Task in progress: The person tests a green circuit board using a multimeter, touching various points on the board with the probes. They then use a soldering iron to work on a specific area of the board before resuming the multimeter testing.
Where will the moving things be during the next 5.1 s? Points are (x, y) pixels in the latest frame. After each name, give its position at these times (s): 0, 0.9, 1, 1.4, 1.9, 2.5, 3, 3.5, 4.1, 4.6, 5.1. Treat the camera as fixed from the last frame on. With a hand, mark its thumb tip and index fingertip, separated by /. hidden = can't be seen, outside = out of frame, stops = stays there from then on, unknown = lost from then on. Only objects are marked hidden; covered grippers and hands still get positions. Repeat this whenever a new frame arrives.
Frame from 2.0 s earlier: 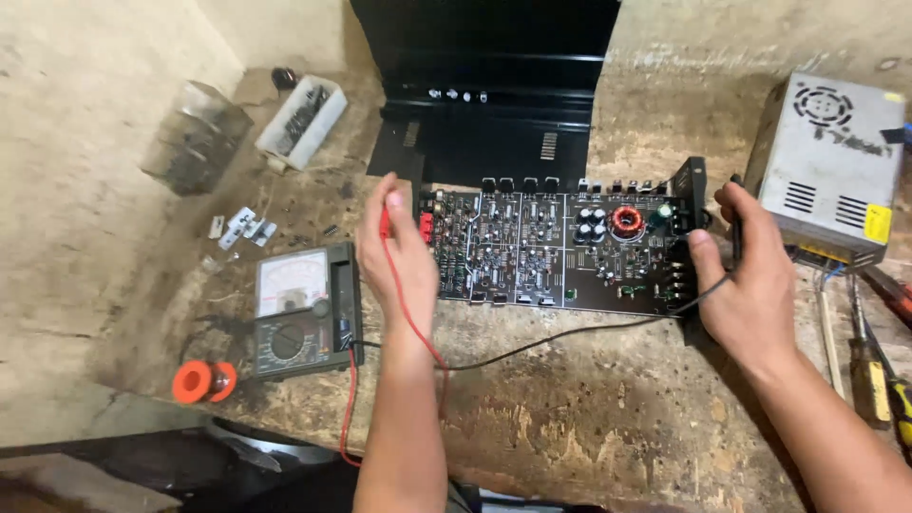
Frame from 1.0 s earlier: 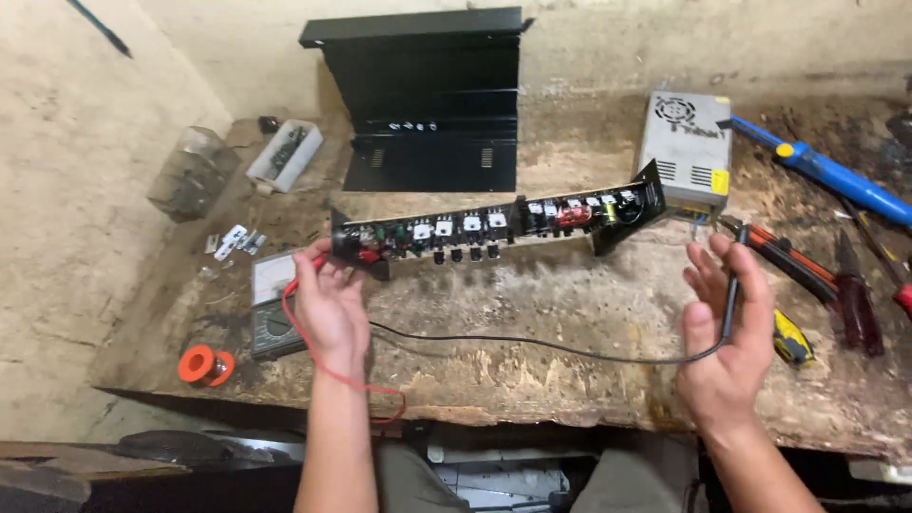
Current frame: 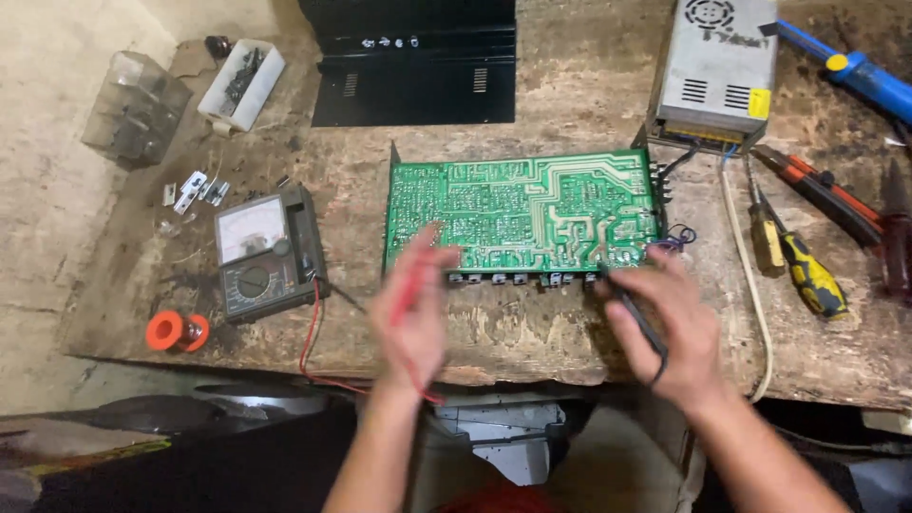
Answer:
red multimeter probe: (410, 285) (483, 303) (481, 305) (480, 302) (478, 301) (477, 301) (477, 302) (477, 302) (290, 333) (238, 264) (208, 277)
black multimeter probe: (627, 302) (570, 270) stops
left hand: (437, 266)/(434, 231) (506, 282)/(508, 279) (505, 282)/(507, 280) (502, 281)/(504, 281) (498, 280)/(501, 280) (498, 280)/(500, 280) (495, 280)/(498, 279) (495, 282)/(497, 281) (296, 286)/(320, 285) (251, 283)/(239, 300) (192, 280)/(225, 282)
right hand: (604, 306)/(610, 278) (558, 284)/(543, 267) stops

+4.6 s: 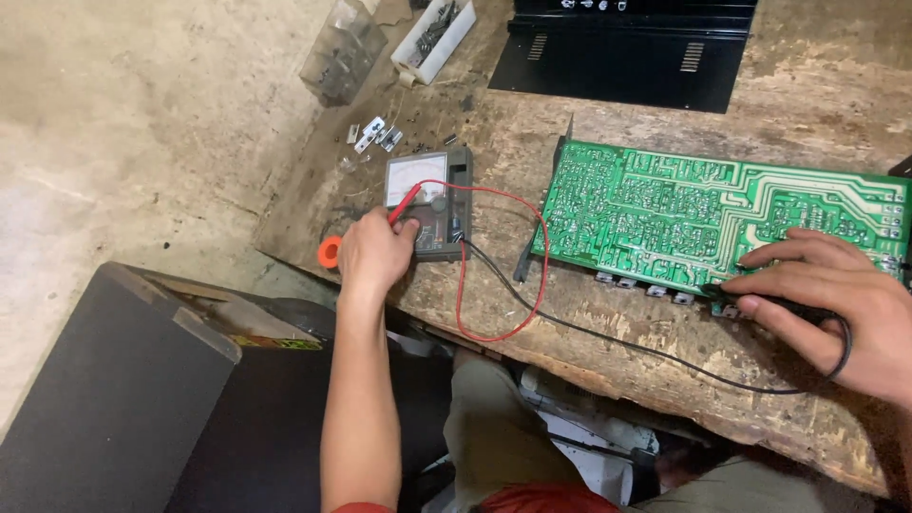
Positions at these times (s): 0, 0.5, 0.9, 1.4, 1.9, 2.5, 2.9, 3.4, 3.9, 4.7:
green circuit board: (720, 224) (720, 224) (720, 224) (720, 224) (720, 224) (720, 224) (720, 224) (720, 224) (721, 184) (719, 179)
red multimeter probe: (403, 204) (388, 212) (632, 311) (646, 320) (641, 319) (643, 318) (643, 320) (569, 332) (548, 204) (629, 277)
black multimeter probe: (762, 301) (767, 300) (774, 303) (766, 306) (769, 304) (779, 306) (775, 305) (845, 275) (841, 200) (699, 278)
left hand: (410, 224)/(396, 237) (378, 212)/(399, 220) (663, 306)/(664, 279) (681, 314)/(681, 292) (671, 310)/(677, 289) (675, 311)/(677, 290) (676, 309)/(677, 288) (596, 305)/(597, 295) (576, 191)/(577, 168) (654, 263)/(661, 238)
right hand: (743, 305)/(729, 288) (748, 305)/(730, 289) (748, 307)/(732, 290) (741, 311)/(726, 292) (746, 310)/(728, 290) (753, 309)/(735, 292) (748, 307)/(734, 291) (835, 317)/(816, 280) (806, 228)/(813, 189) (680, 265)/(683, 254)

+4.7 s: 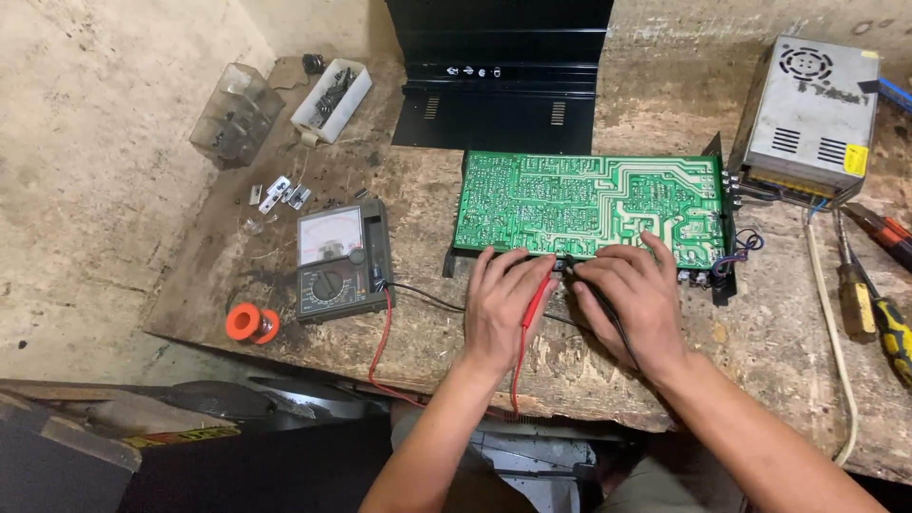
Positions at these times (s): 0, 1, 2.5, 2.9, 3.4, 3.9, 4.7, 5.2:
red multimeter probe: (537, 299) (534, 300) (538, 304) (536, 305) (536, 305) (538, 302) (518, 293) (521, 297)
black multimeter probe: (591, 291) (594, 289) (591, 288) (589, 288) (589, 290) (585, 286) (575, 285) (570, 285)
left hand: (555, 284)/(557, 261) (552, 284)/(554, 265) (555, 285)/(561, 266) (553, 285)/(560, 267) (553, 286)/(559, 266) (561, 288)/(556, 262) (540, 278)/(538, 259) (539, 277)/(540, 261)
right hand: (575, 282)/(576, 273) (579, 282)/(579, 272) (577, 284)/(575, 273) (574, 284)/(576, 273) (572, 287)/(575, 274) (570, 287)/(578, 272) (556, 276)/(557, 266) (553, 278)/(556, 269)

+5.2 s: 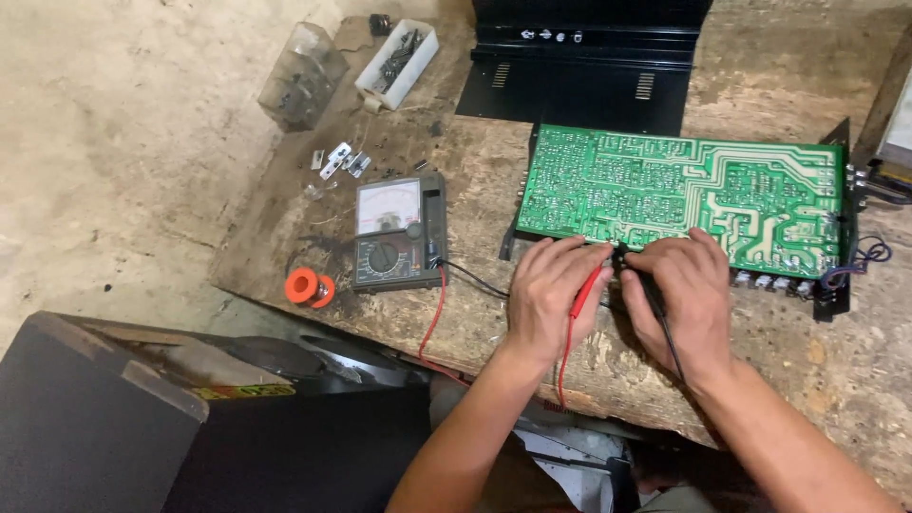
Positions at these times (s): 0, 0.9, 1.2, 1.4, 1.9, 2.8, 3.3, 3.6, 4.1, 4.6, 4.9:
red multimeter probe: (586, 291) (577, 286) (576, 286) (576, 285) (576, 285) (581, 285) (550, 273) (556, 275) stops
black multimeter probe: (643, 282) (644, 279) (654, 275) (648, 279) (649, 278) (653, 257) (635, 276) stops
left hand: (609, 271)/(611, 253) (602, 267)/(604, 249) (602, 266)/(604, 248) (603, 266)/(604, 248) (599, 266)/(601, 249) (605, 268)/(607, 252) (571, 256)/(571, 244) (579, 255)/(579, 242) stops
right hand: (624, 273)/(629, 263) (628, 269)/(628, 260) (637, 267)/(636, 258) (633, 268)/(632, 259) (632, 266)/(629, 259) (638, 253)/(637, 240) (616, 272)/(607, 251) (617, 269)/(603, 249) (622, 271)/(610, 253) stops

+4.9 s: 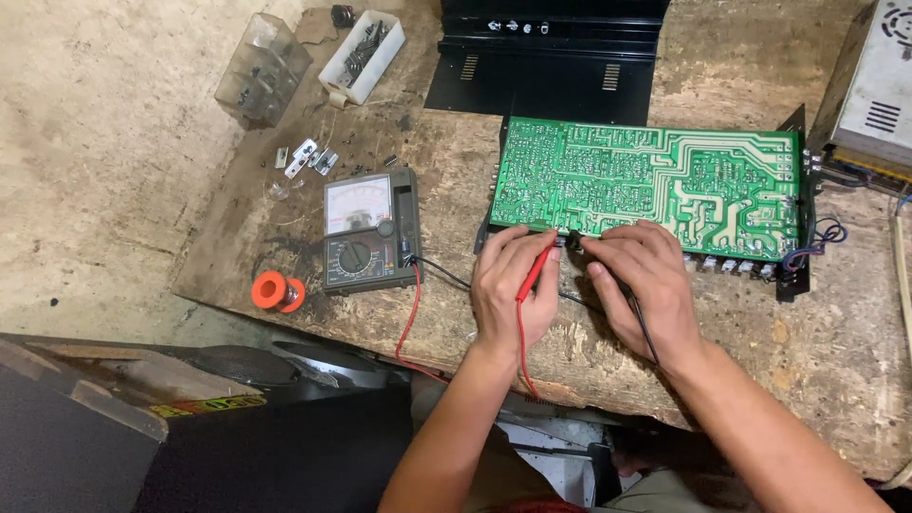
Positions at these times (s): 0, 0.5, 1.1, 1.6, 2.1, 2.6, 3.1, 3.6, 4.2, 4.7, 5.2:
red multimeter probe: (536, 271) (538, 271) (537, 273) (527, 236) (547, 135) stops
black multimeter probe: (603, 265) (603, 267) (601, 247) (649, 180) (616, 142) stops
left hand: (556, 250)/(557, 238) (557, 250)/(559, 237) (558, 252)/(558, 241) (551, 215)/(556, 198) (565, 140)/(563, 127) (563, 139)/(563, 130) (562, 138)/(564, 129) (565, 129)/(562, 121) (573, 132)/(569, 119) stops
right hand: (594, 263)/(582, 245) (594, 262)/(581, 244) (593, 248)/(587, 233) (641, 183)/(632, 165) (605, 140)/(596, 123) (605, 143)/(594, 125) (609, 143)/(598, 127) stops

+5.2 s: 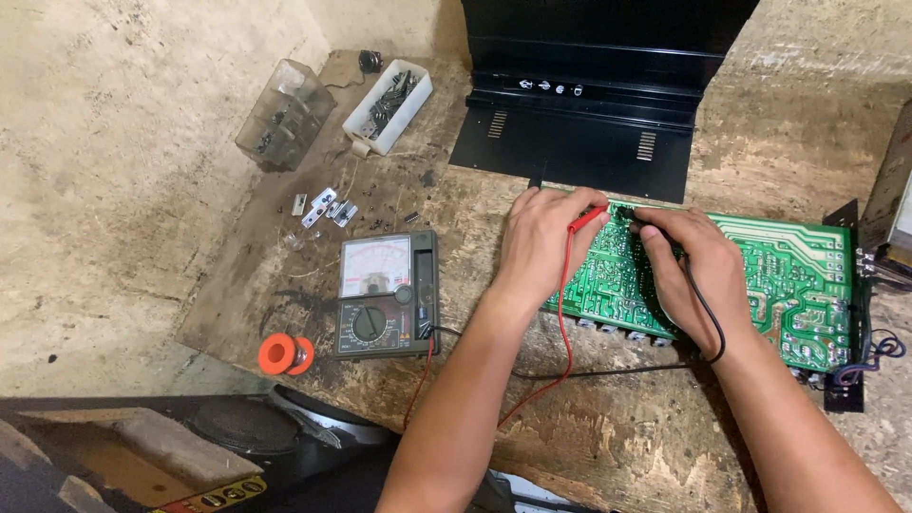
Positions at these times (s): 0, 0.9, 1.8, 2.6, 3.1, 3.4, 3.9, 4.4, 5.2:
red multimeter probe: (586, 218) (602, 225) (602, 228) (607, 227) (606, 228) (604, 238) (605, 235) (605, 239) (614, 263)
black multimeter probe: (651, 229) (676, 227) (680, 230) (676, 229) (681, 225) (685, 212) (677, 213) (678, 214) (684, 208)
left hand: (607, 219)/(604, 204) (616, 227)/(624, 211) (619, 233)/(627, 210) (620, 230)/(627, 210) (620, 229)/(627, 211) (621, 232)/(629, 218) (619, 232)/(628, 217) (622, 234)/(633, 220) (628, 248)/(637, 224)
right hand: (648, 230)/(638, 214) (673, 226)/(657, 213) (676, 227)/(661, 215) (675, 227)/(660, 216) (678, 222)/(662, 209) (677, 214)/(674, 194) (670, 212)/(664, 200) (671, 211)/(664, 198) (678, 203)/(671, 194)

